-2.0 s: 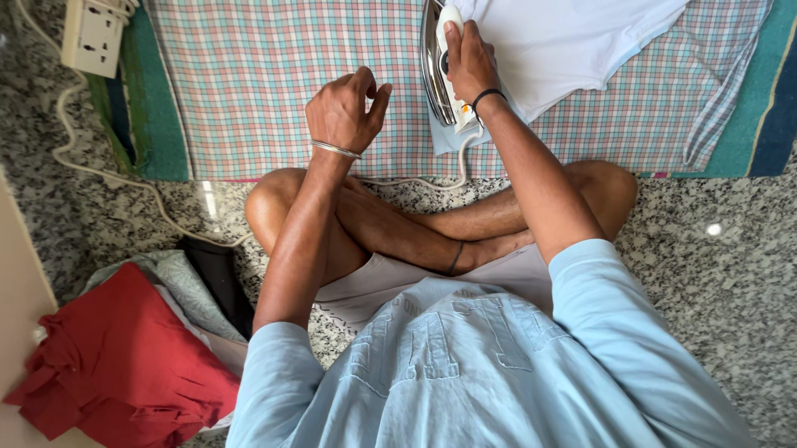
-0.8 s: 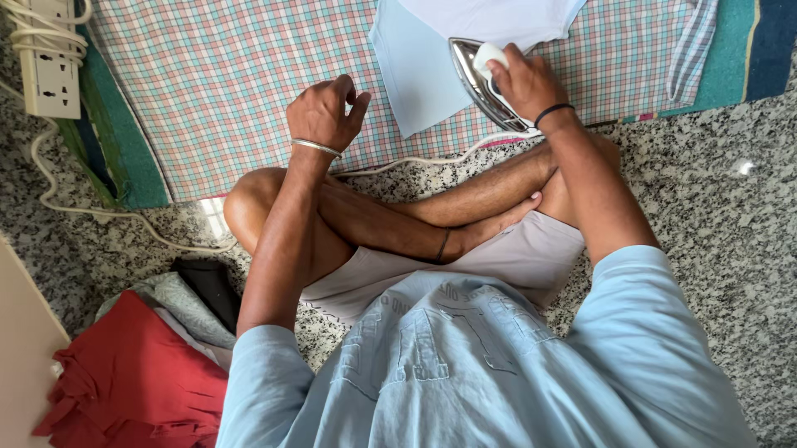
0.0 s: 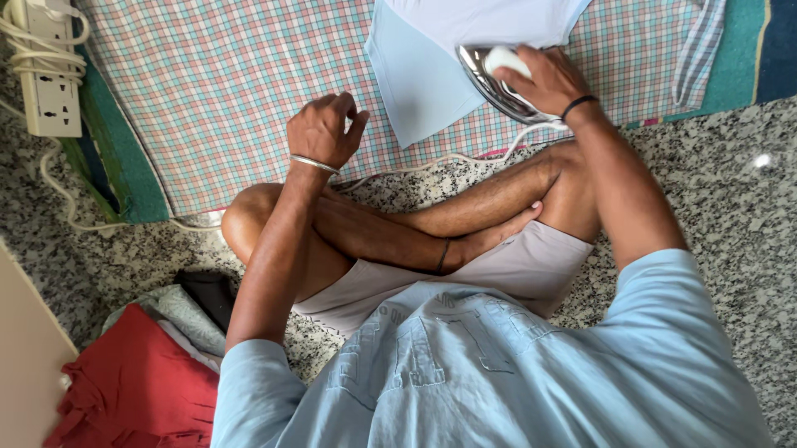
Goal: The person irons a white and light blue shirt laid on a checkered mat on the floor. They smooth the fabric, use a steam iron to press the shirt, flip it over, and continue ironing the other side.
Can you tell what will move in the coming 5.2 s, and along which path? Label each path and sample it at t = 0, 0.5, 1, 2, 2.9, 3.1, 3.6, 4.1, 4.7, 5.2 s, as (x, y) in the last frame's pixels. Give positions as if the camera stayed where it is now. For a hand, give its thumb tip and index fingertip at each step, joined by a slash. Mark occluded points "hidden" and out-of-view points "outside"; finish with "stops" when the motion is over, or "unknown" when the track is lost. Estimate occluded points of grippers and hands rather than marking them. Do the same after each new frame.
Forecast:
white and chrome iron: (504, 82) (430, 88) (457, 95) (455, 100) (457, 91) (436, 77) (451, 85) (451, 91) (473, 91) (473, 91)
left hand: (364, 109)/(345, 118) (434, 72)/(425, 58) (487, 76)/(466, 60) (486, 93)/(465, 75) (485, 66)/(463, 57) (455, 38)/(422, 39) (457, 43)/(423, 50) (449, 44)/(417, 61) (527, 54)/(530, 17) (525, 55)/(526, 16)
right hand: (493, 74)/(513, 70) (433, 70)/(430, 64) (529, 82)/(534, 97) (512, 71)/(507, 84) (518, 65)/(513, 79) (519, 64)/(514, 77) (518, 61)/(515, 72) (517, 59)/(515, 71) (547, 47)/(537, 61) (542, 38)/(534, 55)

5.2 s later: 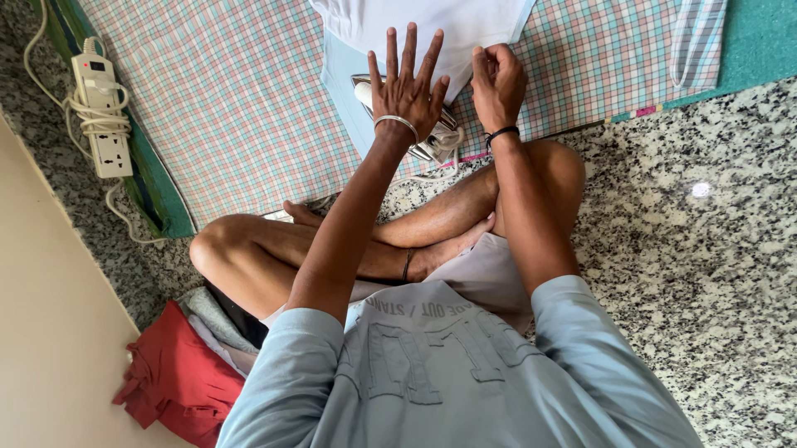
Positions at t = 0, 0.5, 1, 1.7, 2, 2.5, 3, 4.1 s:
white and chrome iron: (413, 122) (413, 122) (413, 122) (413, 122) (413, 122) (375, 118) (364, 114) (372, 97)
left hand: (445, 76)/(439, 32) (443, 78)/(439, 36) (444, 78)/(440, 37) (443, 75)/(439, 35) (372, 49)/(354, 1) (286, 164)/(286, 141) (278, 151)/(280, 137) (305, 155)/(306, 143)
right hand: (477, 46)/(478, 65) (476, 47)/(476, 64) (475, 47)/(476, 65) (476, 44)/(476, 61) (485, 50)/(484, 63) (328, 102)/(345, 89) (291, 100)/(333, 100) (298, 80)/(344, 84)

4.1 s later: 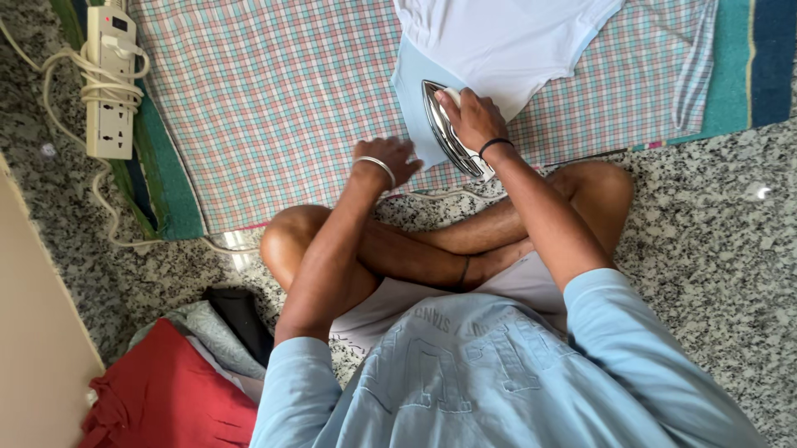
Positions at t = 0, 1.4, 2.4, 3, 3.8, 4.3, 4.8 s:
white and chrome iron: (455, 128) (404, 66) (456, 136) (397, 101) (430, 110) (417, 113) (443, 124)
white iron power cord: (430, 195) (430, 195) (430, 195) (424, 206) (386, 148) (396, 166) (417, 188)
left hand: (421, 162)/(405, 154) (431, 162)/(412, 158) (423, 209)/(420, 183) (420, 222)/(410, 213) (381, 147)/(370, 149) (387, 162)/(378, 164) (412, 195)/(397, 179)
right hand: (438, 94)/(461, 109) (374, 15)/(402, 36) (439, 104)/(459, 119) (387, 79)/(404, 70) (420, 79)/(438, 77) (398, 81)/(417, 73) (433, 98)/(451, 94)

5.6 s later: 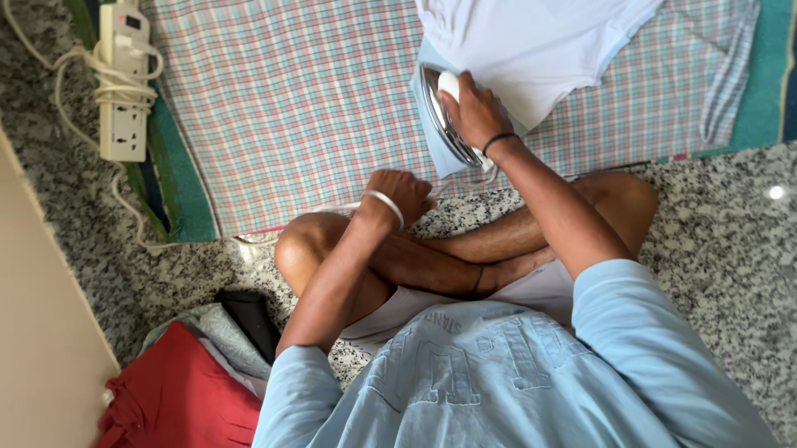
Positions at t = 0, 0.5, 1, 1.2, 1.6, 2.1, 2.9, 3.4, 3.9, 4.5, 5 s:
white and chrome iron: (451, 116) (437, 89) (463, 132) (459, 124) (433, 75) (456, 134) (496, 138) (434, 166) (224, 82) (203, 101) (217, 91)
white iron power cord: (436, 192) (445, 199) (442, 208) (455, 208) (453, 178) (467, 209) (476, 247) (366, 226) (248, 250) (261, 211) (261, 211)
left hand: (438, 204)/(416, 201) (446, 219)/(423, 212) (438, 216)/(425, 213) (448, 218)/(435, 217) (442, 201)/(435, 198) (455, 230)/(450, 224) (453, 252)/(466, 242) (370, 229)/(355, 219) (271, 286)/(250, 267) (314, 315)/(294, 293) (318, 319)/(308, 303)
right hand: (443, 94)/(462, 84) (425, 65)/(447, 57) (455, 112)/(474, 100) (450, 104)/(470, 99) (423, 46)/(444, 36) (448, 113)/(467, 102) (484, 112)/(503, 105) (425, 137)/(442, 138) (238, 102)/(263, 85) (220, 139)/(218, 100) (412, 135)/(410, 127)

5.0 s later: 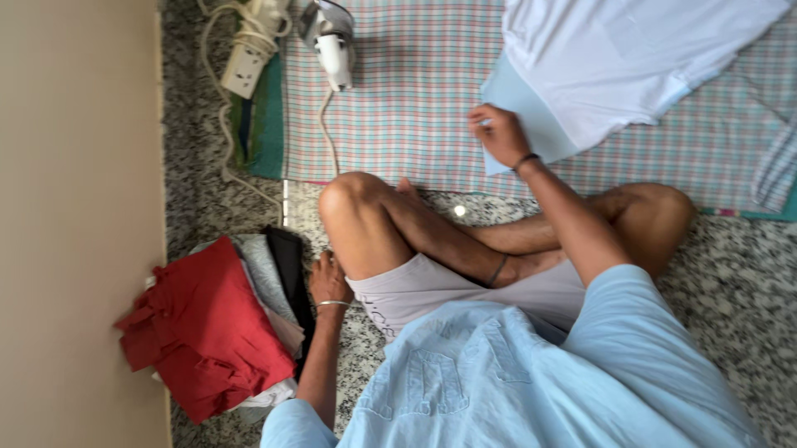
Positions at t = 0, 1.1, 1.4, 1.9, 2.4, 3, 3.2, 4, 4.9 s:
white and chrome iron: (330, 42) (392, 31) (385, 29) (312, 36) (350, 44) (358, 37) stops
white and light blue shirt: (616, 62) (616, 62) (616, 62) (616, 62) (616, 62) (616, 62) (689, 63) outside outside
white iron power cord: (331, 143) (378, 142) (382, 146) (370, 143) (389, 143) stops
left hand: (340, 272)/(337, 253) (355, 316)/(350, 322) (356, 318)/(351, 324) (354, 324)/(349, 328) (362, 123)/(356, 111) (502, 165)/(499, 159) (501, 171)/(496, 166) (666, 191)/(759, 167) (637, 206)/(648, 149)
right hand: (472, 122)/(472, 114) outside/(400, 23) (371, 18)/(376, 17) (323, 72)/(329, 46) (355, 84)/(367, 55) (647, 142)/(646, 151) (636, 129)/(637, 140) outside/(795, 208) outside

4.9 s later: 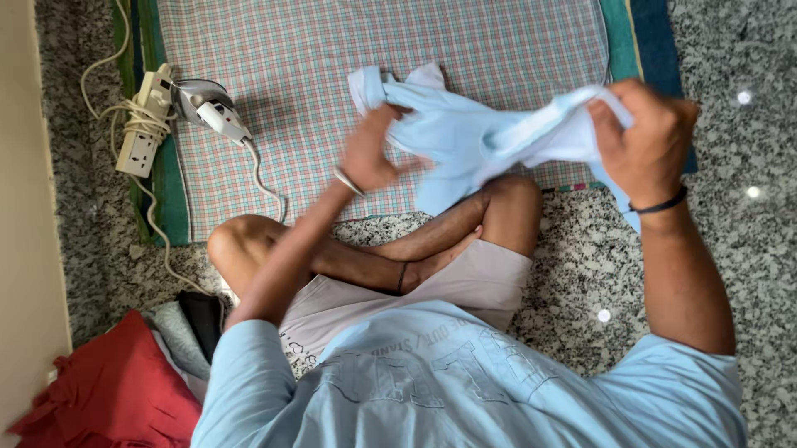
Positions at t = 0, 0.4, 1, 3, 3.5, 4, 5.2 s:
white and light blue shirt: (486, 137) (554, 164) (496, 235) (672, 30) (454, 80) (394, 113) (409, 129)
left hand: (426, 162)/(405, 112) (460, 173)/(452, 153) (308, 235)/(302, 226) (345, 7)/(344, 5) (270, 17)/(266, 2) (272, 34)/outside (307, 212)/(290, 213)
right hand: (594, 90)/(605, 98) (684, 136)/(695, 136) (694, 224)/(699, 227) (693, 124)/(696, 115) (387, 170)/(381, 139) (302, 205)/(297, 177) (575, 156)/(582, 161)

